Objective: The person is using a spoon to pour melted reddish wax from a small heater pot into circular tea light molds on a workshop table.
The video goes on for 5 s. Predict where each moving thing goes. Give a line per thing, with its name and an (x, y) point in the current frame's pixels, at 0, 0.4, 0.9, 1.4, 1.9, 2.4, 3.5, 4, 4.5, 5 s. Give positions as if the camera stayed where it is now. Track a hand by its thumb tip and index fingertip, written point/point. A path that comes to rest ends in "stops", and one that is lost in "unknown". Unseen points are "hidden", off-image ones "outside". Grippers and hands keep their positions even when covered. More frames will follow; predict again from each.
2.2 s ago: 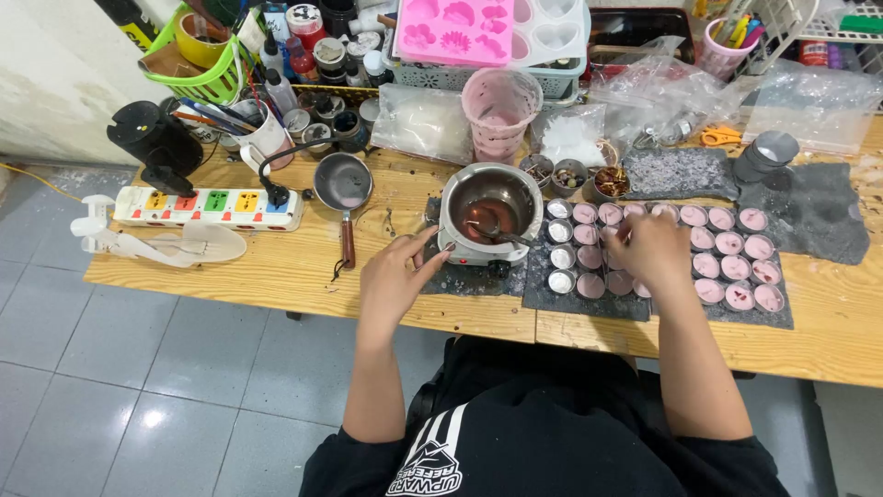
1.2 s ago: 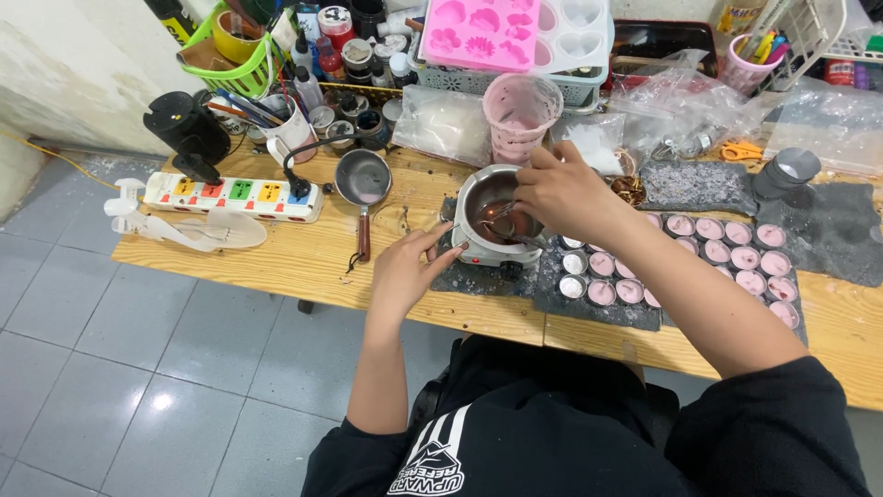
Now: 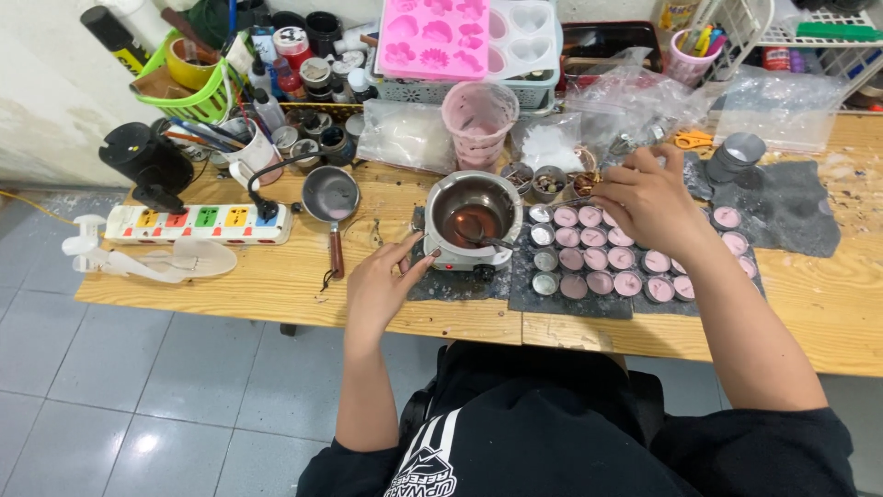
metal tweezers: (590, 182) (662, 173) (670, 181) (678, 177) (667, 181) (628, 210) (516, 209) (613, 207) (598, 239) (580, 263)
aluminium tea light cup: (566, 217) (566, 217) (566, 217) (566, 217) (566, 217) (566, 217) (481, 216) (469, 218) stops
pink wax disc: (566, 215) (566, 215) (566, 215) (566, 215) (566, 215) (566, 215) (481, 214) (470, 218) stops
left hand: (432, 262)/(421, 237) (432, 261)/(420, 234) (433, 262)/(421, 233) (434, 262)/(422, 234) (434, 263)/(421, 235) (435, 264)/(414, 228) (400, 262)/(399, 249) stops
right hand: (595, 203)/(598, 196) (675, 172)/(684, 177) (683, 181)/(691, 183) (691, 174)/(700, 170) (681, 183)/(692, 185) (620, 208)/(628, 211) (510, 212)/(521, 194) (600, 206)/(612, 203) (599, 244)/(611, 250) (539, 262)/(558, 233)

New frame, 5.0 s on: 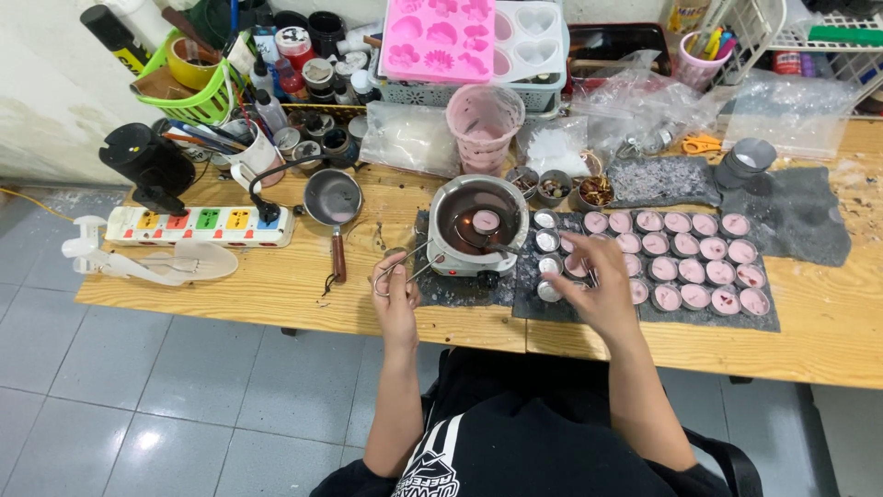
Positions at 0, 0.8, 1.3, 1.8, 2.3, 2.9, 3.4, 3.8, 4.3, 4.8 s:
metal spoon: (494, 246) (504, 236) (508, 217) (504, 209) (496, 230) (499, 211) (488, 205) (487, 229) (491, 206) (490, 216)
right hand: (548, 269)/(567, 240) (525, 220)/(529, 217) (549, 202)/(531, 203) (530, 217)/(522, 209) (499, 223)/(507, 217) (514, 191)/(518, 192) (502, 217)/(500, 209) (496, 229)/(488, 220) (514, 233)/(500, 220) (506, 230)/(500, 220)

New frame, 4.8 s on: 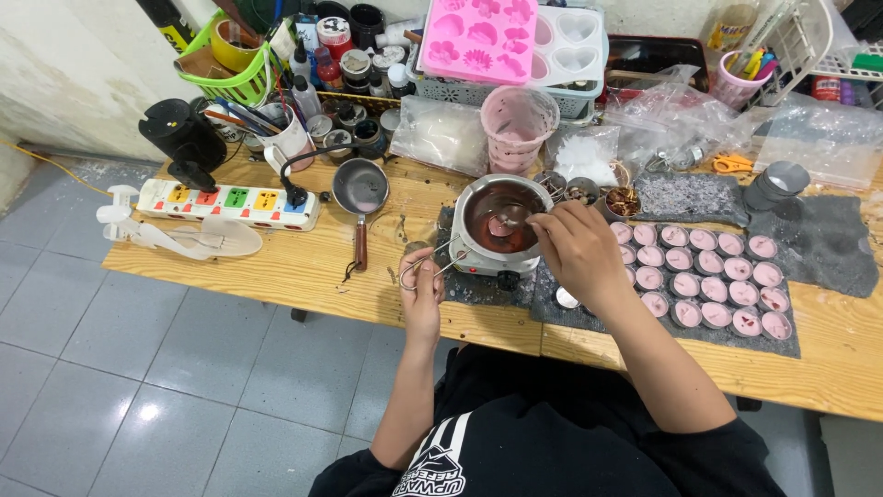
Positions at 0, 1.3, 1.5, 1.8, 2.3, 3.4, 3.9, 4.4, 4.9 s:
metal spoon: (521, 215) (516, 229) (518, 221) (526, 226) (517, 232) (525, 208) (505, 223) (507, 222) (523, 208)
left hand: (428, 264)/(432, 252) (404, 223)/(419, 221) (407, 214)/(423, 213) (408, 210)/(424, 212) (408, 209)/(426, 209) (400, 219)/(418, 218) stops
right hand: (540, 229)/(535, 219) (536, 235)/(531, 228) (538, 228)/(533, 220) (545, 227)/(543, 221) (536, 231)/(530, 222) (546, 218)/(540, 209) (521, 225)/(517, 219) (529, 236)/(521, 229) (536, 223)/(528, 213)

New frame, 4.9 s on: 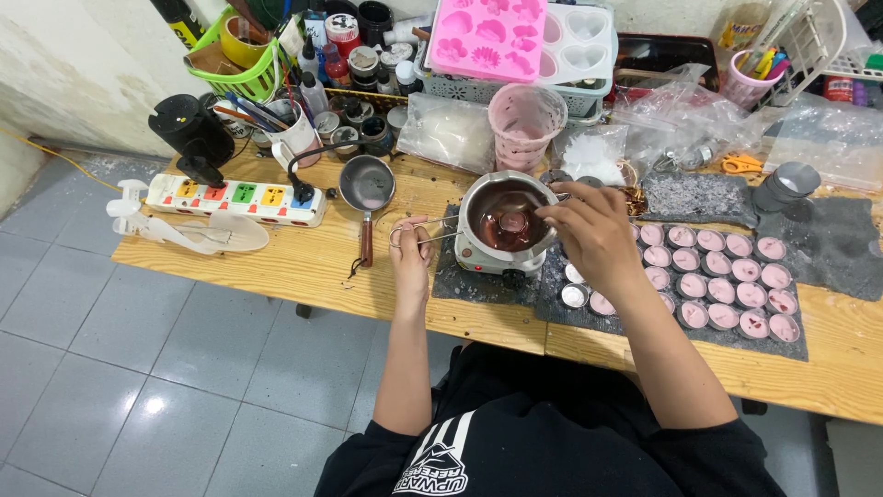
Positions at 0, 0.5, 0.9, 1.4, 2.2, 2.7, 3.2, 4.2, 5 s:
metal spoon: (533, 210) (532, 225) (542, 209) (545, 207) (533, 208) (523, 217) (538, 213) (532, 237) (532, 237)
metal tweezers: hidden hidden hidden hidden hidden hidden hidden (611, 264) (516, 215)
right hand: (546, 225)/(538, 215) (558, 213)/(552, 215) (580, 204)/(570, 202) (568, 223)/(563, 215) (544, 210)/(549, 205) (540, 232)/(544, 224) (550, 225)/(550, 218) (609, 276)/(627, 280) (530, 215)/(541, 207)

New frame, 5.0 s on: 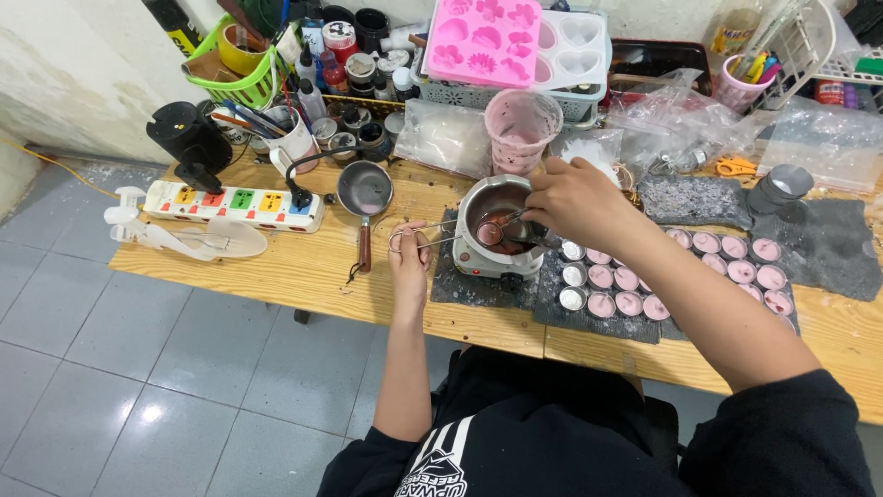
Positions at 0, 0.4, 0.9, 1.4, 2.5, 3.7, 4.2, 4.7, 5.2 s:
metal tweezers: (513, 218) (507, 216) (526, 209) (527, 214) (572, 228) (585, 226) (647, 220) (628, 224) (585, 259)
aluminium tea light cup: (488, 233) (483, 231) (497, 218) (495, 217) (541, 227) (552, 221) (614, 214) (598, 232) (599, 230)
right hand: (527, 218)/(538, 210) (517, 224)/(528, 218) (541, 209)/(553, 204) (532, 222)/(544, 212) (587, 239)/(594, 236) (601, 238)/(608, 237) (656, 221)/(665, 226) (644, 230)/(640, 234) (580, 274)/(590, 262)

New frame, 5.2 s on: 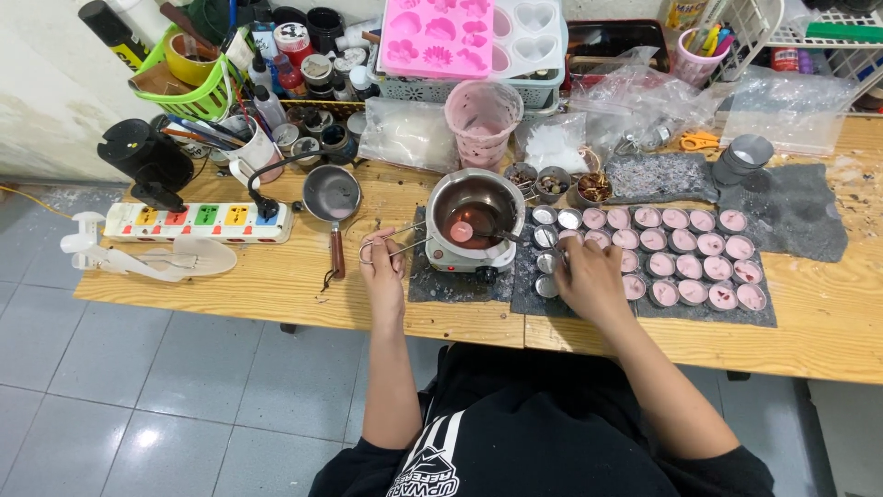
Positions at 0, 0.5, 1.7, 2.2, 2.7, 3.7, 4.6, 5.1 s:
metal spoon: (499, 233) (497, 231) (501, 206) (495, 213) (487, 208) (499, 202) (493, 208) (493, 213)
metal tweezers: (557, 248) hidden (557, 283) stops
left hand: (377, 239)/(392, 232) (386, 234)/(375, 227) (420, 256)/(407, 228) (422, 256)/(410, 228) (422, 257)/(410, 228) (424, 258)/(411, 231) stops
right hand: (554, 264)/(563, 250) (503, 247)/(504, 220) (518, 216)/(515, 210) (518, 216)/(514, 210) (506, 212)/(504, 205) (519, 212)/(513, 204) (518, 200)/(514, 197) (506, 219)/(505, 213)

